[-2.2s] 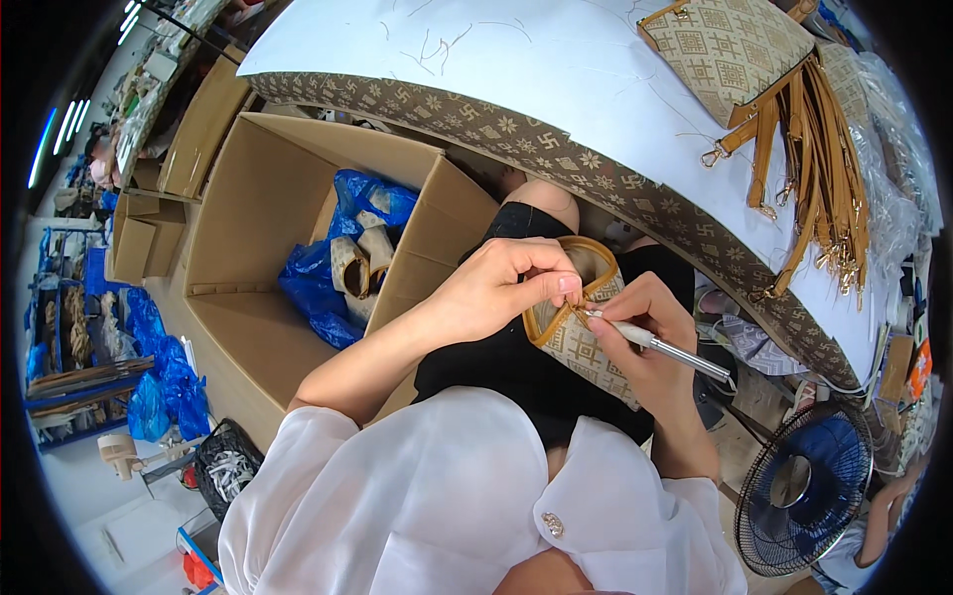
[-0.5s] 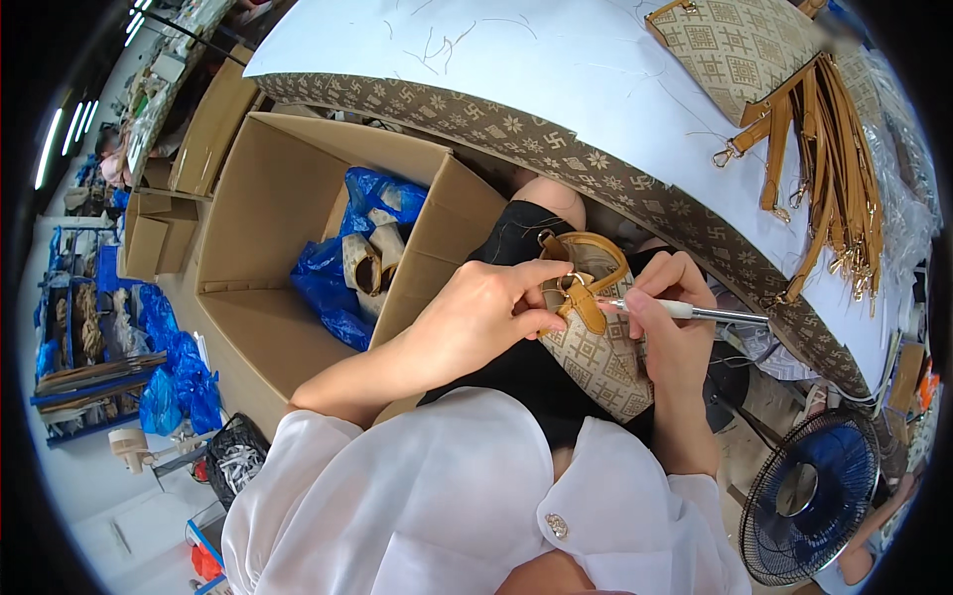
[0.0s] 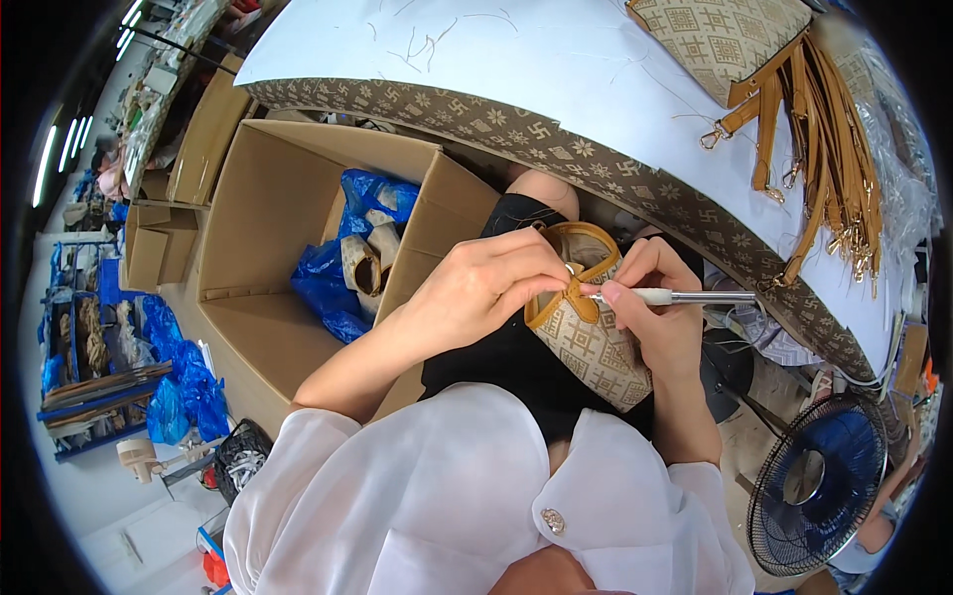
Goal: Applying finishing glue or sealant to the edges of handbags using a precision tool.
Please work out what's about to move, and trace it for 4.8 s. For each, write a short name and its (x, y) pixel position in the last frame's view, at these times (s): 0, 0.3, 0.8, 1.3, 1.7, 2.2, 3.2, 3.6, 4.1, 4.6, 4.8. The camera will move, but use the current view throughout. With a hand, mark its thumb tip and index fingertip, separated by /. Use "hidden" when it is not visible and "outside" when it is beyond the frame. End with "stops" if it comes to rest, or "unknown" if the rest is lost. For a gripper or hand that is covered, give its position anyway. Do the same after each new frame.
white and silver corded pen tool: (673, 297) (669, 304) (663, 310) (662, 311) (670, 309) (833, 343) (876, 338) (718, 267) (701, 272) (680, 261) (669, 263)
beige grid-patterned handbag: (590, 321) (589, 322) (590, 320) (589, 319) (591, 319) (409, 157) (387, 233) stops
cream flower-and-symbol patterned handbag: hidden hidden hidden hidden hidden hidden (596, 266) (580, 276) (566, 305) stops
left hand: (555, 288)/(563, 276) (559, 278)/(562, 276) (568, 270)/(569, 274) (571, 271)/(570, 277) (557, 236)/(556, 227) (359, 200)/(337, 197) (544, 317)/(535, 267) (553, 256)/(551, 238) (539, 245)/(569, 211) (551, 250)/(565, 236) (546, 261)/(561, 248)
right hand: (603, 288)/(625, 291) (599, 290)/(621, 297) (596, 296)/(612, 300) (595, 297)/(614, 299) (607, 293)/(625, 296) (828, 292)/(822, 309) (887, 335)/(872, 346) (698, 230)/(700, 242) (674, 241)/(679, 251) (643, 235)/(653, 245) (611, 239)/(627, 249)

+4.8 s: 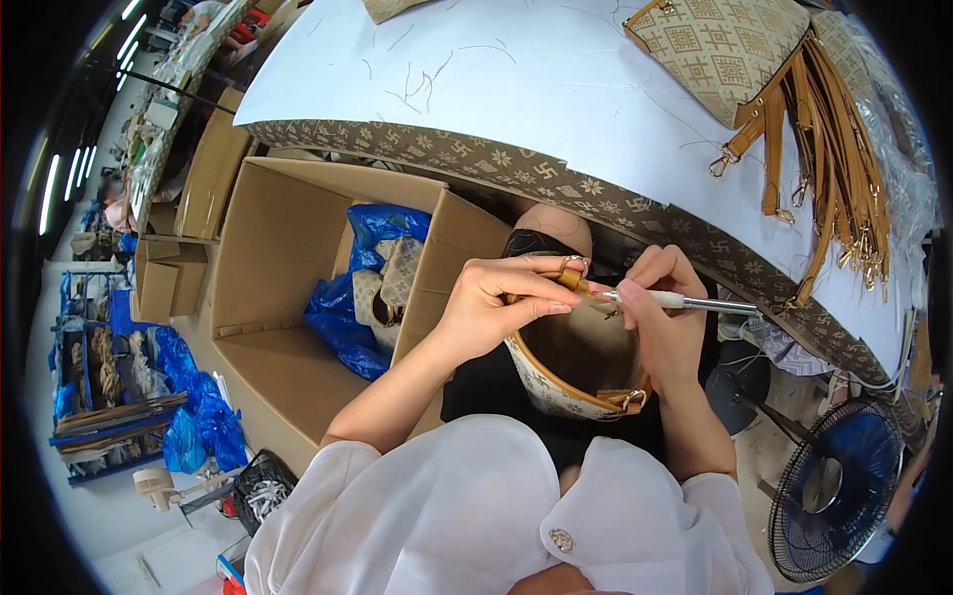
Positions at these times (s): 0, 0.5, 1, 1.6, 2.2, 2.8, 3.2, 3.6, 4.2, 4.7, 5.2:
white and silver corded pen tool: (682, 302) (666, 311) (662, 311) (663, 309) (652, 335) (611, 361) (612, 363) (622, 366) (655, 338) (641, 362) (640, 365)
cream flower-and-symbol patterned handbag: (578, 347) (573, 343) (573, 342) (574, 342) (555, 264) (541, 276) stops
left hand: (560, 304)/(574, 291) (561, 315)/(576, 302) (561, 316)/(578, 303) (563, 321)/(579, 306) (529, 262)/(519, 201) (520, 349)/(532, 336) (530, 362)/(539, 339) (540, 353)/(538, 340) (546, 339)/(547, 333) (552, 345)/(548, 338) (555, 345)/(549, 339)
right hand: (624, 281)/(640, 290) (602, 290)/(619, 294) (601, 290)/(617, 294) (602, 289)/(616, 293) (577, 346)/(612, 313) (572, 353)/(576, 351) (567, 357)/(580, 350) (567, 352)/(589, 347) (661, 320)/(606, 332) (576, 361)/(590, 353) (574, 362)/(589, 353)

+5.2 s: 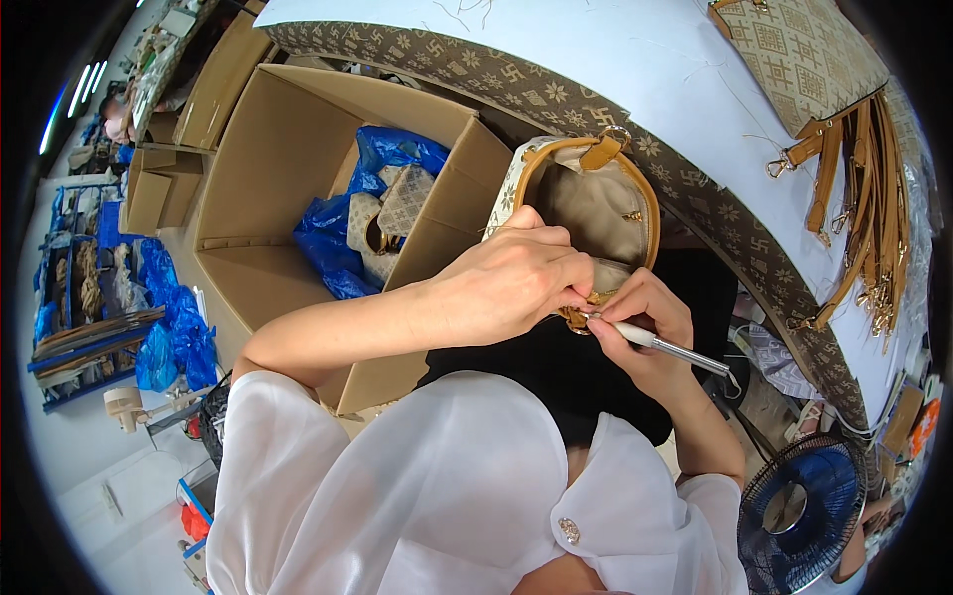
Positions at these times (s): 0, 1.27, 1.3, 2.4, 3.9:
white and silver corded pen tool: (660, 344) (805, 322) (817, 331) (710, 348) (845, 367)
cream flower-and-symbol patterned handbag: (575, 223) (589, 223) (599, 232) (634, 323) (675, 297)
left hand: (575, 303)/(570, 295) (594, 273)/(641, 221) (602, 277)/(650, 218) (638, 284)/(643, 278) (611, 281)/(612, 261)
right hand: (590, 325)/(610, 319) (789, 301)/(789, 295) (807, 311)/(805, 305) (653, 316)/(671, 321) (854, 345)/(847, 361)

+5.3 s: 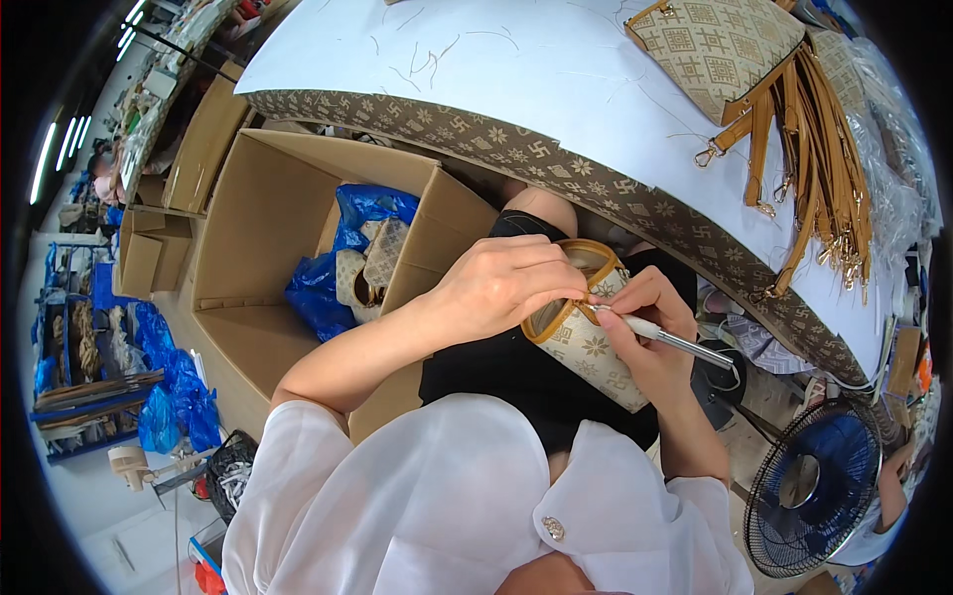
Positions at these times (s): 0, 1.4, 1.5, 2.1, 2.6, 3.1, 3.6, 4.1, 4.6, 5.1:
white and silver corded pen tool: (663, 336) (792, 294) (796, 295) (846, 339) (888, 320) (907, 297) (903, 296) (900, 296) (897, 286) (899, 361)
cream flower-and-symbol patterned handbag: (588, 327) (323, 229) (365, 244) hidden hidden hidden hidden hidden hidden hidden
beige grid-patterned handbag: outside outside outside outside (426, 44) stops
left hand: (574, 297)/(577, 282) (340, 227)/(336, 222) (366, 146)/(362, 142) outside outside (609, 32)/(600, 22) outside outside outside (213, 5)/outside
right hand: (603, 314)/(615, 314) (784, 255)/(785, 269) (785, 249)/(787, 264) (846, 287)/(842, 297) (896, 281)/(887, 290) (918, 250)/(908, 255) (922, 244)/(916, 249) (912, 260)/(904, 267) (907, 241)/(902, 252) (931, 313)/(921, 275)

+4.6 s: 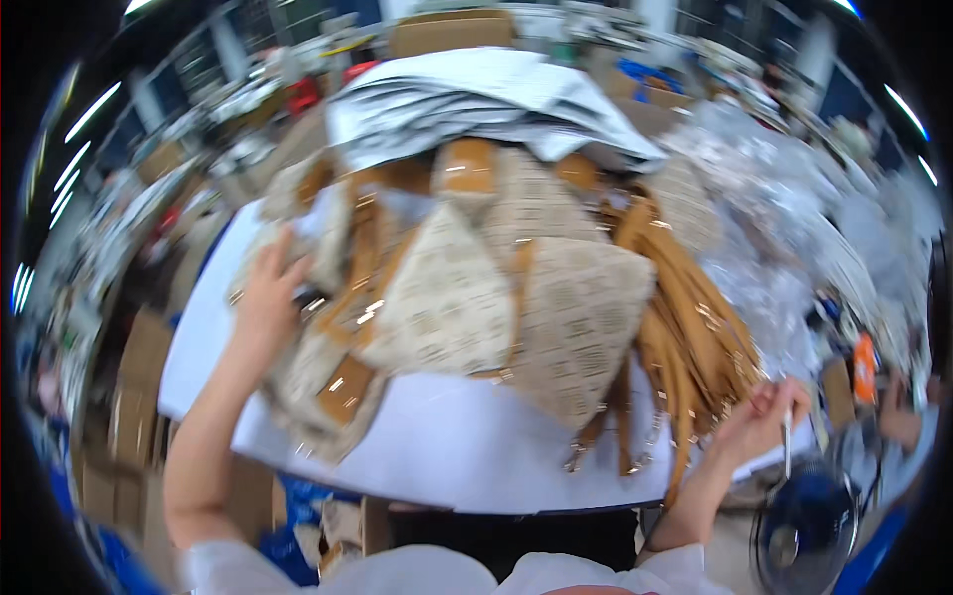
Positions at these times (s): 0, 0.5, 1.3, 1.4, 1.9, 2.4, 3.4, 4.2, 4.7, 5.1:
white and silver corded pen tool: (788, 431) (790, 514) outside (536, 592) (546, 578) (553, 574) (550, 570) outside outside outside
cream flower-and-symbol patterned handbag: (272, 265) (158, 312) outside outside outside outside outside (453, 594) (461, 572) (467, 569)
beige patterned handbag with tan trim: (331, 238) (312, 255) hidden hidden hidden hidden hidden hidden hidden hidden
left hand: (289, 291)/(309, 259) (125, 363)/(111, 329) outside/(420, 583) outside/(424, 576) (454, 587)/(455, 582) (467, 571)/(475, 564) (471, 585)/(487, 580) (426, 550)/(427, 539) outside outside
right hand: (792, 385)/(788, 397) (816, 470)/(801, 446) (495, 589)/outside (501, 581)/(518, 588) (512, 570)/(524, 560) (583, 553)/(519, 562) (501, 569)/(512, 569) outside outside outside

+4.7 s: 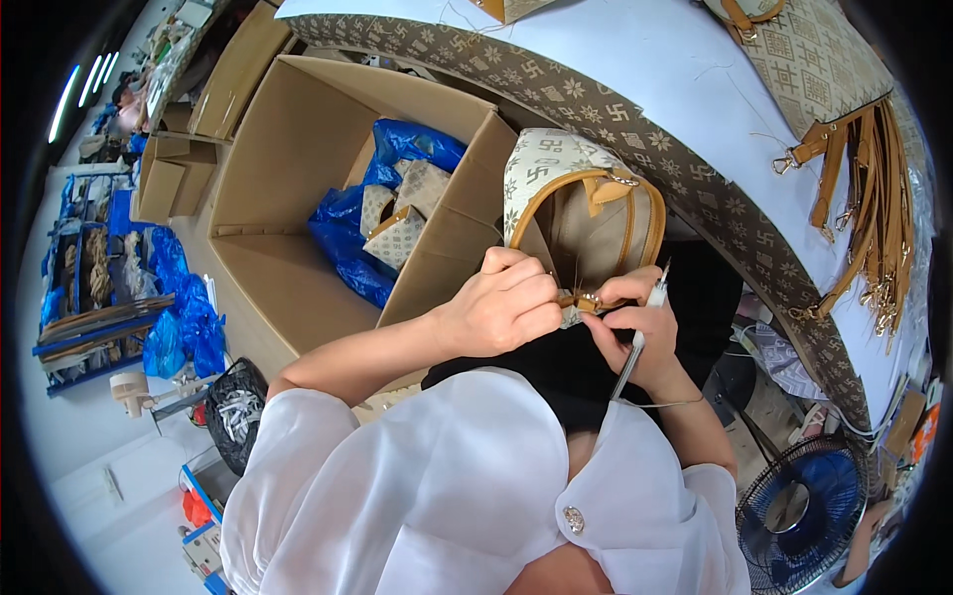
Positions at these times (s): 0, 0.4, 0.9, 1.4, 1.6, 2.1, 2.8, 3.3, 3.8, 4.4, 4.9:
white and silver corded pen tool: (642, 330) (634, 352) (636, 355) (634, 356) (639, 357) (630, 353) (688, 312) (679, 322) (674, 325) (657, 328) (661, 319)
left hand: (551, 314)/(541, 312) (550, 308)/(576, 295) (549, 310)/(579, 304) (549, 309)/(568, 301) (552, 308)/(573, 297) (540, 297)/(556, 288) (574, 296)/(590, 287) (560, 306)/(575, 302) (565, 309)/(580, 297) (562, 308)/(573, 287) (561, 309)/(591, 272)
right hand: (587, 313)/(610, 320) (587, 332)/(595, 340) (591, 337)/(600, 345) (589, 334)/(599, 341) (592, 339)/(599, 342) (582, 335)/(587, 337) (729, 316)/(647, 290) (636, 325)/(618, 321) (629, 322)/(612, 318) (596, 324)/(614, 320) (598, 318)/(616, 313)

